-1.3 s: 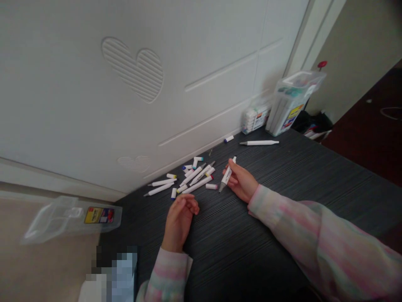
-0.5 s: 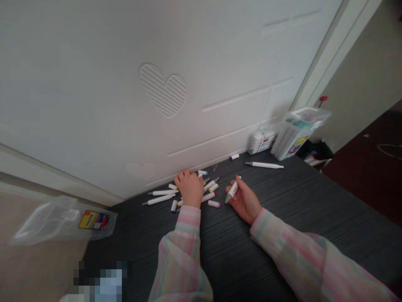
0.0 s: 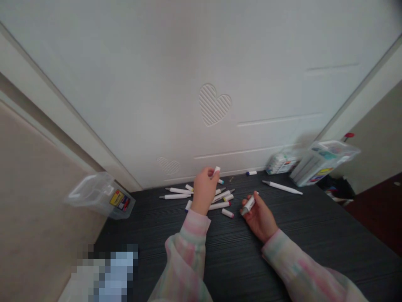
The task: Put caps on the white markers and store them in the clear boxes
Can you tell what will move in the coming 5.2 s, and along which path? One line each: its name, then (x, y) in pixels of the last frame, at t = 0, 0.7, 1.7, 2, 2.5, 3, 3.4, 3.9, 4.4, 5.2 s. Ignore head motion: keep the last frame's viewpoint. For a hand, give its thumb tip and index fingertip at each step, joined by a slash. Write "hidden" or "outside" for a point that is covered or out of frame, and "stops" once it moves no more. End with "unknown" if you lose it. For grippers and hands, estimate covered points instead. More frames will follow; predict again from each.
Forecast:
white dual-tip marker: (249, 205) (275, 156) (263, 167) (262, 166) (261, 164) (260, 164) (258, 167) (252, 173) (244, 176) (237, 177)
white marker cap with teal end: (217, 171) (166, 164) (202, 175) (202, 174) (205, 174) (214, 176) (218, 183) (217, 185) (213, 192) (204, 188)
left hand: (218, 173)/(218, 174) (162, 163)/(164, 161) (203, 170)/(207, 173) (204, 169)/(204, 171) (208, 171)/(207, 172) (219, 177)/(215, 172) (222, 184)/(221, 181) (225, 188)/(230, 181) (235, 188)/(237, 177) (207, 177)/(216, 167)
right hand: (253, 191)/(251, 200) (280, 142)/(280, 153) (275, 153)/(267, 168) (269, 152)/(263, 167) (266, 149)/(261, 163) (264, 150)/(259, 163) (260, 151)/(256, 166) (251, 155)/(249, 173) (240, 159)/(234, 177) (235, 162)/(234, 181)

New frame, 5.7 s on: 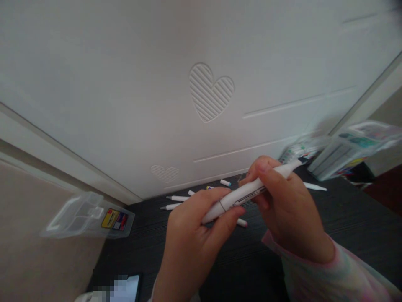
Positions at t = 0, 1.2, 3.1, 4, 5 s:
white dual-tip marker: (254, 187) (241, 178) (208, 172) (167, 166) (161, 176)
white marker cap with teal end: (213, 213) hidden hidden (170, 214) (185, 210)
left hand: (237, 208)/(238, 197) (228, 199)/(232, 191) (202, 193)/(208, 178) (174, 187)/(173, 179) (168, 184)/(172, 177)
right hand: (248, 164)/(255, 189) (240, 176)/(233, 176) unknown

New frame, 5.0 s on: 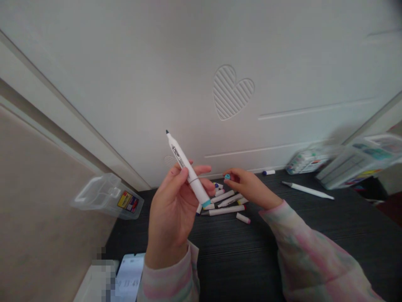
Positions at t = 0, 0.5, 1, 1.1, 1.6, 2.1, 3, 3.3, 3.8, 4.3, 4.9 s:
white dual-tip marker: (183, 162) (207, 165) (214, 168) (214, 168) (198, 167) (223, 174) (225, 184) (220, 187) (211, 192) (198, 200) (176, 203)
white marker cap with teal end: (201, 194) (222, 187) (233, 187) (233, 186) (224, 185) hidden hidden hidden hidden hidden (216, 206)
white marker cap with teal end: (227, 177) (245, 190) (253, 192) (253, 191) (246, 186) (281, 169) (258, 169) (240, 172) (228, 185) (181, 196) (142, 201)
left hand: (188, 171)/(192, 164) (207, 166)/(216, 167) (215, 167)/(226, 174) (215, 166)/(226, 174) (202, 169)/(206, 160) (226, 179)/(232, 172) (231, 190)/(231, 181) (226, 191)/(232, 182) (229, 179)/(233, 202) (170, 180)/(205, 190) (117, 189)/(169, 195)
right hand: (226, 181)/(223, 178) (237, 199)/(234, 187) (240, 201)/(241, 189) (241, 201)/(241, 189) (239, 195)/(240, 185) (281, 169)/(276, 158) (257, 176)/(252, 154) (243, 187)/(235, 151) (235, 205)/(215, 172) (233, 204)/(219, 170) (213, 217)/(211, 218)

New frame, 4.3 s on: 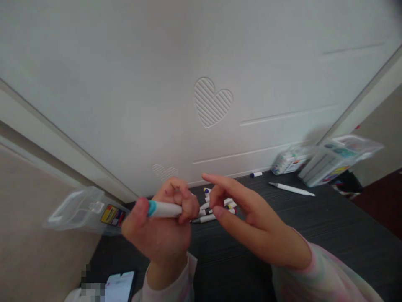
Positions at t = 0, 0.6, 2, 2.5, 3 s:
white dual-tip marker: (178, 211) (159, 215) (230, 191) (277, 173) (270, 175)
white marker cap with teal end: hidden (201, 215) (194, 212) (252, 202) (249, 204)
white marker cap with teal end: (160, 209) (121, 217) (265, 172) (303, 144) (291, 145)
clear lidded plastic box with yellow label: (88, 211) (88, 211) (88, 211) (88, 211) (80, 219)
left hand: (146, 194)/(186, 200) (92, 207)/(149, 209) (182, 180)/(184, 181) (80, 203)/(46, 199) (92, 208)/(31, 223)
right hand: (216, 212)/(200, 179) (199, 226)/(198, 227) (244, 185)/(244, 173) (300, 149)/(285, 149) (285, 152)/(274, 150)

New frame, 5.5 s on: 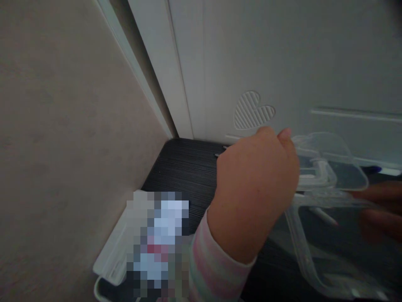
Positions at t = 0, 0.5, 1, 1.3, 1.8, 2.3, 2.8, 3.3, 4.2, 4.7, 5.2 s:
white dual-tip marker: hidden hidden hidden outside (357, 233) (337, 230) (346, 240) (304, 227) (252, 211) (222, 182) hidden
white marker cap with teal end: hidden hidden hidden hidden (372, 231) (342, 227) (347, 234) (302, 227) (241, 218) (215, 176) hidden
clear lidded plastic box with yellow label: (327, 231) (309, 223) (306, 231) (303, 232) (300, 239) (300, 241) (315, 244) (351, 244) (247, 189) (231, 170) (235, 170)
left hand: (290, 131)/(273, 151) (268, 144)/(267, 163) (275, 150)/(268, 165) (278, 151)/(271, 164) (280, 156)/(270, 170) (280, 156)/(270, 170) (299, 151)/(278, 162) (369, 231)/(355, 205) (268, 163)/(248, 153) (233, 138)/(217, 142) (262, 175)/(230, 137)

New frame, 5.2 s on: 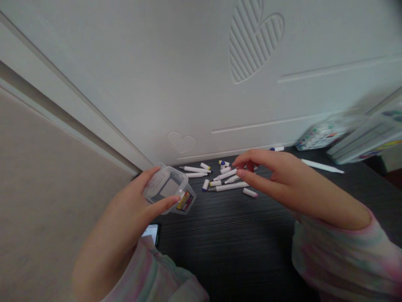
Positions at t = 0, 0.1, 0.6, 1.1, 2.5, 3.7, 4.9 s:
left hand: (177, 190)/(164, 169) (175, 189)/(164, 171) (164, 181)/(158, 169) (162, 175)/(156, 169) (161, 171)/(161, 173) (144, 171)/(148, 166) (174, 173)/(162, 160)
right hand: (239, 173)/(233, 172) (238, 173)/(232, 172) (239, 173)/(232, 171) (243, 167)/(237, 165) (243, 166)/(237, 164) (243, 167)/(238, 165) (246, 162)/(239, 163)

